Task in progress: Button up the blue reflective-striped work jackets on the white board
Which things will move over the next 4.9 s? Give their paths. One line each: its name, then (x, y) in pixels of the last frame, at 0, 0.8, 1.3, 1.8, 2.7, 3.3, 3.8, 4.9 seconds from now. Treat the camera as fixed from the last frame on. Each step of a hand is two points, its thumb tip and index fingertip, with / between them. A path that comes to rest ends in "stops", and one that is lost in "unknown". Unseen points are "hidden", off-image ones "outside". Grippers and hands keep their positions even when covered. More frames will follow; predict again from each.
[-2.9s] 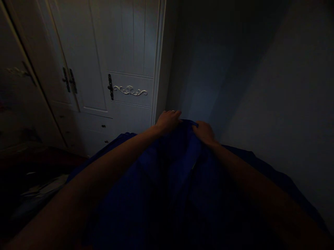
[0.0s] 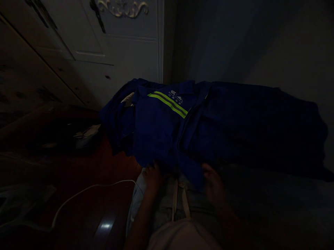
left hand: (164, 171)/(152, 160) (159, 163)/(159, 164) (154, 161)/(153, 162) unknown
right hand: (203, 172)/(200, 173) (205, 167)/(203, 165) (199, 167)/(197, 165) (204, 165)/(205, 166) (186, 175)/(187, 174) (181, 170)/(184, 170) (173, 170)/(173, 169) (176, 172)/(169, 165)

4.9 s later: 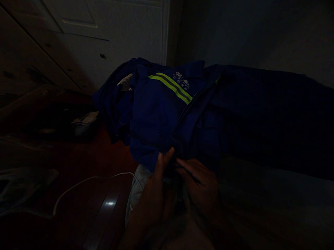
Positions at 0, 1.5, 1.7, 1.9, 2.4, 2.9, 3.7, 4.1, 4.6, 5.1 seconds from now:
left hand: (170, 184)/(160, 156) (167, 177)/(171, 177) (168, 176)/(172, 177) (169, 175)/(173, 174) (164, 171)/(170, 172) (165, 164)/(161, 166) (165, 165)/(159, 160) (161, 167)/(166, 158) (156, 168)/(167, 161) (160, 165)/(167, 160)
right hand: (179, 168)/(173, 161) (175, 162)/(171, 158) (174, 163)/(171, 159) (172, 162)/(170, 157) (173, 161)/(167, 155) (174, 156)/(172, 151) (173, 156)/(171, 153) (171, 159)/(169, 154) (171, 163)/(167, 153) (173, 164)/(165, 159)

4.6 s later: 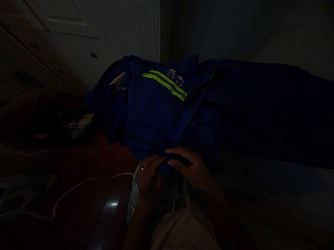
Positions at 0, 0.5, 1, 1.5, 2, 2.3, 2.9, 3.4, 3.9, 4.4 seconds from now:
left hand: (155, 167)/(165, 159) (158, 164)/(164, 159) (161, 161)/(163, 158) (161, 162)/(163, 154) (154, 164)/(160, 157) (157, 162)/(161, 158) (161, 163)/(162, 163) (162, 164)/(167, 157) (158, 168)/(166, 160) (161, 166)/(167, 160)
right hand: (169, 161)/(164, 151) (171, 162)/(163, 158) (171, 158)/(163, 157) (169, 156)/(163, 155) (171, 166)/(161, 162) (171, 166)/(164, 155) (176, 164)/(164, 159) (178, 162)/(167, 157) (179, 165)/(166, 161) (178, 166)/(167, 161)

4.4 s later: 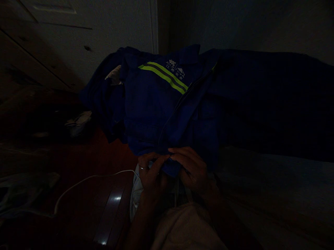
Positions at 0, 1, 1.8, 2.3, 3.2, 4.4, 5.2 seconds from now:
left hand: (162, 163)/(168, 156) (161, 167)/(169, 158) (159, 169)/(167, 158) (158, 167)/(168, 160) (163, 161)/(166, 165) (162, 160)/(166, 162) (162, 164)/(165, 165)
right hand: (180, 163)/(168, 158) (178, 164)/(169, 163) (180, 164)/(166, 162) (181, 164)/(168, 163) (175, 165)/(164, 165) (173, 166)/(165, 165) (169, 167)/(168, 166)

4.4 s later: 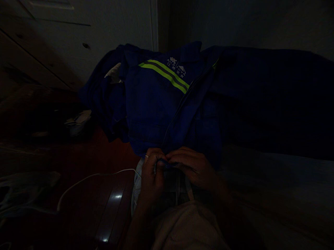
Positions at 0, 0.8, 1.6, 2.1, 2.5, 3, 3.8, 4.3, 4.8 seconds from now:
left hand: (163, 159)/(167, 161) (164, 163)/(167, 164) (171, 160)/(167, 162) (154, 155)/(161, 148) (163, 156)/(152, 140) (164, 156)/(151, 137) (153, 154)/(141, 149) (148, 156)/(145, 162) (147, 158)/(147, 153)
right hand: (175, 165)/(166, 164) (171, 167)/(170, 165) (178, 153)/(176, 158) (181, 171)/(178, 165) (182, 183)/(171, 180) (173, 163)/(175, 141) (185, 143)/(192, 128) (192, 144)/(195, 133) (190, 146)/(193, 135)

